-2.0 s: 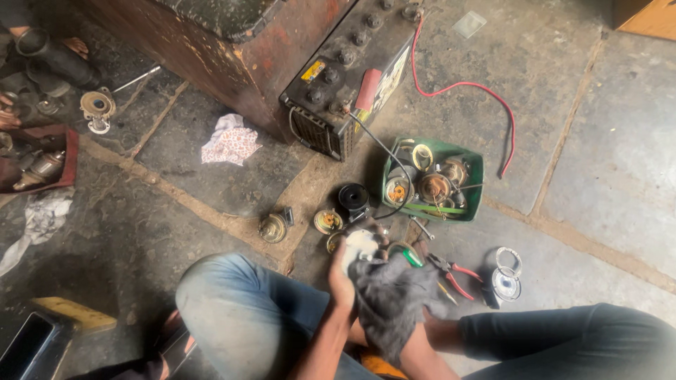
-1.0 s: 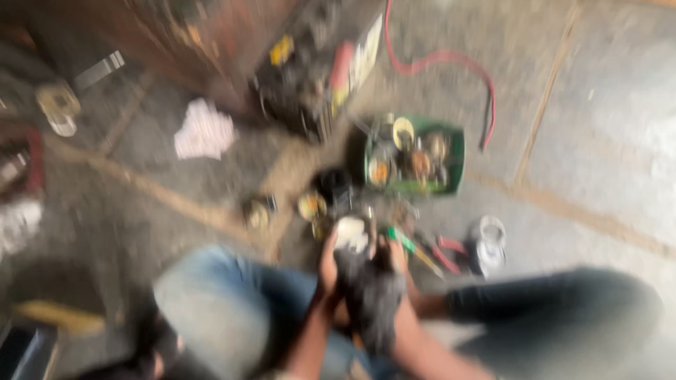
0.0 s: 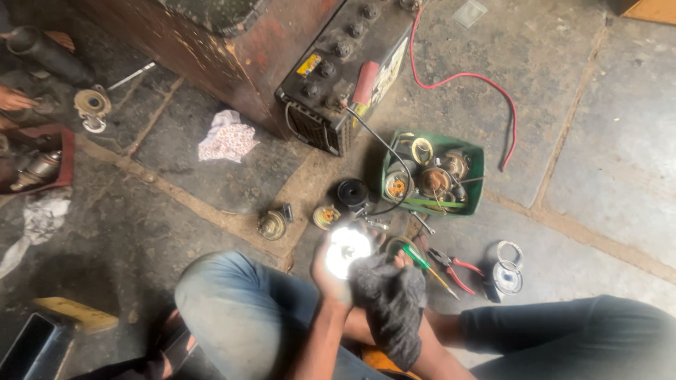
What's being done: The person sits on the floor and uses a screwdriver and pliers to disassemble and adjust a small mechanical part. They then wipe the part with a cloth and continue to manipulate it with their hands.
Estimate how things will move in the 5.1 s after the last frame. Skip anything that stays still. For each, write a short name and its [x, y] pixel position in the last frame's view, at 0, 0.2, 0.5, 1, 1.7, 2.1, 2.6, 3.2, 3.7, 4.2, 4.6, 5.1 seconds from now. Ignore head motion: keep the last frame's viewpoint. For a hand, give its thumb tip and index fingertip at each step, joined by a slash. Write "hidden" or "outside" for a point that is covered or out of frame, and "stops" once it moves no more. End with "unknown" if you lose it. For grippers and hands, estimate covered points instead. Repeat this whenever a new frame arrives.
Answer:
round metal diaphragm disc: [349, 253] [355, 259] [360, 259] [172, 167] [376, 259] [379, 246] [376, 247] [369, 242] [385, 255] [391, 243] [387, 247] [383, 253]
dark grey cloth: [391, 303] [398, 298] [400, 305] [450, 306] [420, 291] [401, 301] [393, 305] [416, 305] [433, 288] [414, 294] [415, 291] [422, 293]
left hand: [327, 233]/[351, 217] [334, 243]/[364, 226] [343, 244]/[368, 231] [160, 158]/[190, 140] [367, 233]/[399, 227] [358, 231]/[388, 229] [359, 240]/[390, 236] [344, 229]/[369, 209] [362, 233]/[392, 224] [366, 244]/[386, 234] [379, 245]/[396, 226] [369, 235]/[390, 219]
right hand: [378, 283]/[374, 264] [388, 286]/[382, 260] [388, 288]/[381, 271] [414, 294]/[402, 260] [391, 276]/[385, 252] [376, 305]/[369, 276] [369, 291]/[368, 259] [378, 312]/[385, 263] [413, 278]/[408, 263] [366, 315]/[381, 278] [389, 298]/[390, 269] [397, 306]/[396, 272]

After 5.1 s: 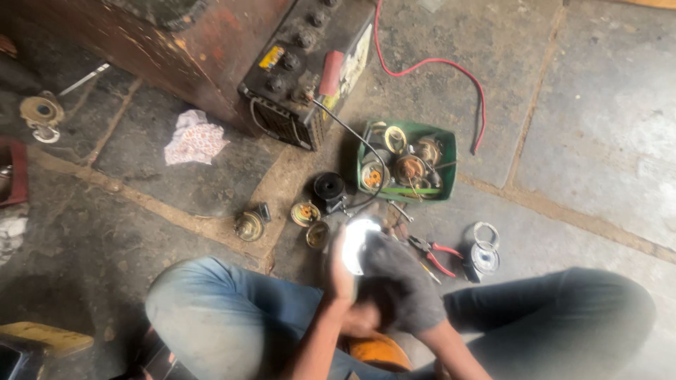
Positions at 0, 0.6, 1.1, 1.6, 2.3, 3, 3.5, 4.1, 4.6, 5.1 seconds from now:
round metal diaphragm disc: [360, 245] [342, 241] [353, 247] [354, 246] [357, 243] [356, 237] [355, 234] [361, 225] [363, 230] [365, 233]
dark grey cloth: [401, 281] [390, 283] [390, 279] [394, 289] [400, 292] [400, 271] [498, 202] [448, 211] stops
left hand: [345, 228]/[365, 210] [326, 232]/[354, 216] [334, 231]/[365, 221] [336, 234]/[362, 225] [334, 230]/[354, 223] [360, 240]/[383, 231] [340, 211]/[353, 212] [347, 212]/[363, 205] [338, 209]/[369, 200] [342, 212]/[373, 206]
right hand: [378, 296]/[375, 262] [359, 280]/[355, 258] [363, 283]/[359, 255] [369, 287]/[366, 253] [370, 302]/[369, 261] [388, 265]/[384, 256] [518, 183]/[506, 188] [419, 238]/[424, 240] [398, 217]/[405, 205] [398, 216]/[416, 212]

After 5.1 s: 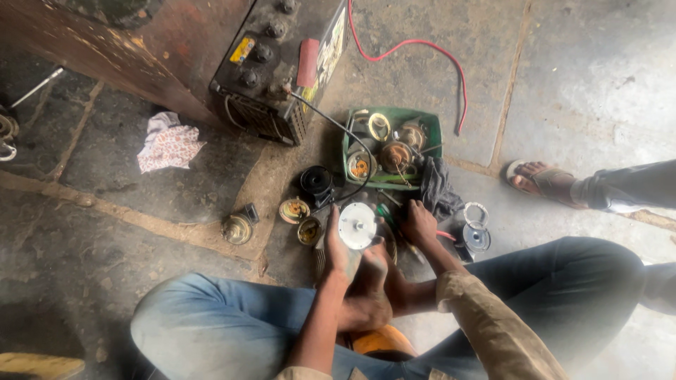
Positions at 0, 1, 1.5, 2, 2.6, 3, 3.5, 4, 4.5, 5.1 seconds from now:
round metal diaphragm disc: [357, 226] [354, 224] [361, 221] [363, 228] [368, 231] [373, 236] stops
flat dark metal file: hidden hidden [375, 212] [381, 223] [387, 235] [389, 246] [389, 246] [390, 246] [391, 246] [396, 246]
left hand: [332, 207]/[363, 198] [332, 205]/[359, 197] [353, 210]/[369, 200] [358, 212]/[373, 200] [371, 227]/[383, 212] [377, 236]/[390, 221] [379, 231]/[390, 220] [378, 230]/[391, 218] [379, 229]/[390, 220] [384, 228]/[392, 222]
right hand: [388, 205]/[405, 199] [389, 201]/[397, 196] [381, 220]/[380, 207] [377, 231]/[373, 220] [377, 243]/[364, 236] [379, 242]/[369, 249] [382, 236]/[374, 243] [374, 260]/[379, 245] [375, 251]/[364, 249] [385, 240]/[375, 239]

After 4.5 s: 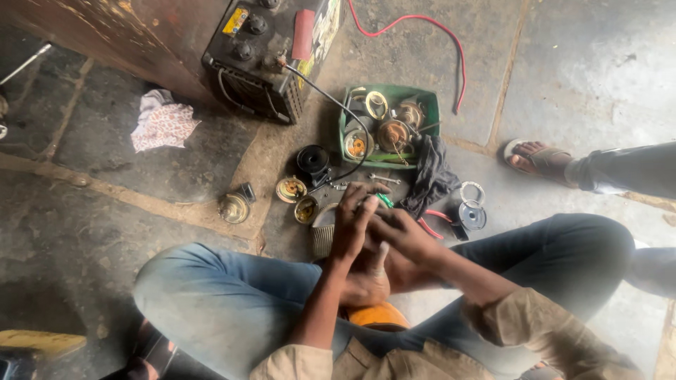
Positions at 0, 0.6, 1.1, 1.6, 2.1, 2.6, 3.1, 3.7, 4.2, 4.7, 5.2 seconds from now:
round metal diaphragm disc: [365, 213] [368, 212] [365, 213] [366, 213] [361, 217] [354, 209] [360, 211] [352, 208] [353, 210] [350, 212] [355, 215]
flat dark metal file: [384, 220] [389, 220] [384, 224] [383, 225] [382, 227] [388, 223] [405, 210] [412, 215] [392, 217] [381, 205] [377, 211]
left hand: [372, 201]/[384, 194] [377, 201]/[385, 195] [376, 208]/[384, 197] [371, 216]/[384, 201] [369, 216]/[382, 200] [359, 209]/[369, 189] [378, 210]/[379, 191] [346, 198]/[355, 180] [347, 196]/[360, 183] [336, 194]/[355, 181] [338, 196]/[360, 186]
right hand: [369, 224]/[358, 223] [378, 214]/[368, 214] [372, 232]/[371, 226] [369, 234]/[368, 226] [372, 233]/[373, 227] [407, 208]/[375, 220] [450, 183]/[394, 200] [408, 206]/[400, 203] [395, 214]/[386, 203] [386, 213]/[389, 205] [374, 225]/[380, 216]

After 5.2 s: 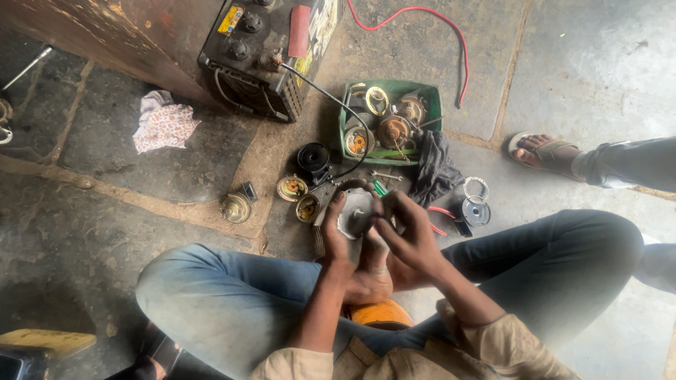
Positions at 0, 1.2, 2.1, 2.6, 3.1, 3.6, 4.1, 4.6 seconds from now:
round metal diaphragm disc: [356, 213] [348, 213] [346, 210] [345, 210] [343, 210] [334, 206] [342, 207] [336, 208]
flat dark metal file: [378, 209] [356, 205] [358, 199] [357, 204] [357, 204] [395, 178] [395, 183] [396, 189]
reddish sandpaper piece: [299, 31] [299, 31] [299, 31] [299, 31] [299, 31] [299, 31] [299, 31] [346, 113]
left hand: [339, 195]/[360, 184] [330, 190]/[351, 183] [329, 192]/[349, 182] [331, 195]/[348, 188] [330, 196]/[347, 187] [320, 191]/[339, 181] [322, 193]/[334, 185] [313, 194]/[333, 187]
right hand: [375, 223]/[381, 215] [357, 203]/[351, 200] [360, 203]/[353, 197] [357, 208]/[354, 195] [354, 209]/[350, 201] [394, 184]/[397, 182] [307, 20]/[324, 37] [355, 117]/[346, 111]

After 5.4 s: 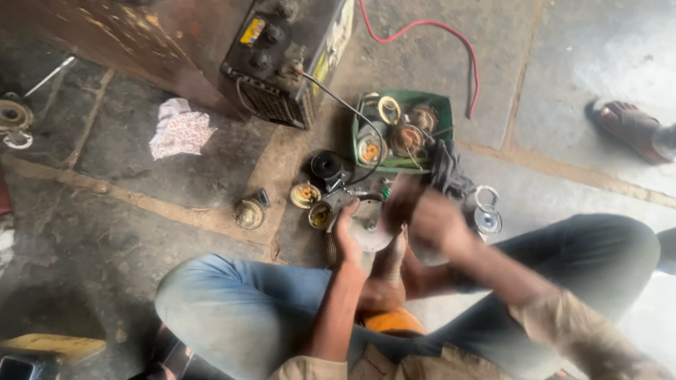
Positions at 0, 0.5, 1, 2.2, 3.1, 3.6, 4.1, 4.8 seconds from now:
round metal diaphragm disc: [371, 225] [367, 222] [374, 224] [363, 214] stops
reddish sandpaper piece: [399, 203] [385, 220] [392, 218] [373, 214] [388, 202] [420, 194] [411, 191] [387, 205]
left hand: [352, 206]/[365, 203] [350, 200]/[363, 196] [354, 199]/[367, 200] [347, 191]/[361, 190] [351, 200]/[364, 198] [349, 195]/[360, 194] [349, 195]/[362, 194] [352, 200]/[362, 197]
right hand: [409, 208]/[404, 201] [409, 232]/[410, 229] [408, 237]/[389, 224] [393, 227]/[391, 221] [400, 226]/[397, 221] [407, 199]/[401, 182] [403, 209]/[409, 201] [384, 208]/[385, 203]

